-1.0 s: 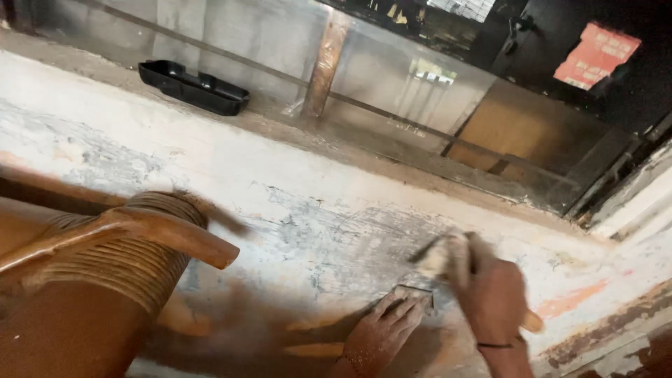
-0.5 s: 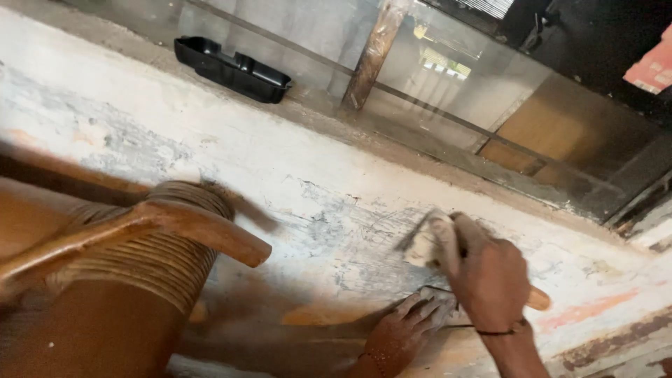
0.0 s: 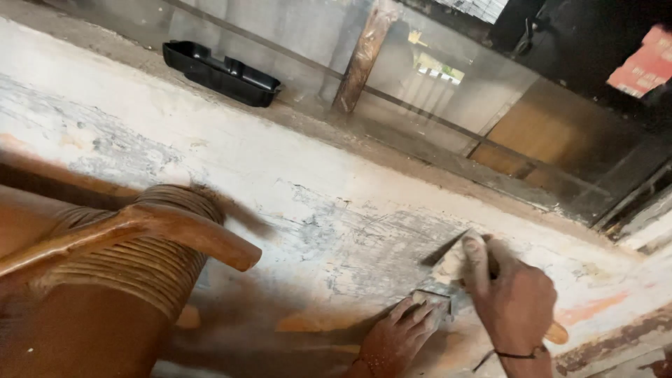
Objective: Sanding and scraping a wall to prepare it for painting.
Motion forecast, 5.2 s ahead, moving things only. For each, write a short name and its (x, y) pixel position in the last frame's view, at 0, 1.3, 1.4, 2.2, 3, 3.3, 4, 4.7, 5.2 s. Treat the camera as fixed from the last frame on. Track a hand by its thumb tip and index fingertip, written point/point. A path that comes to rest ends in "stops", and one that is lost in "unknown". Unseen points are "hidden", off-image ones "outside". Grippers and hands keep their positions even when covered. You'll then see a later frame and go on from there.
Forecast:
wooden-handled scraper: (470, 270) (484, 262) (448, 257) (438, 250) (434, 255) (436, 252) (422, 248) (384, 252) (408, 253)
small flat metal scraping blade: (434, 301) (436, 296) (436, 298) (431, 295) (428, 298) (434, 298) (435, 305) (410, 301) (412, 302)
right hand: (467, 237)/(482, 253) (468, 234)/(479, 251) (447, 231)/(464, 251) (418, 232)/(433, 233) (420, 235)/(440, 239) (422, 231)/(440, 234) (408, 230)/(423, 224) (384, 230)/(403, 232) (408, 222)/(419, 240)

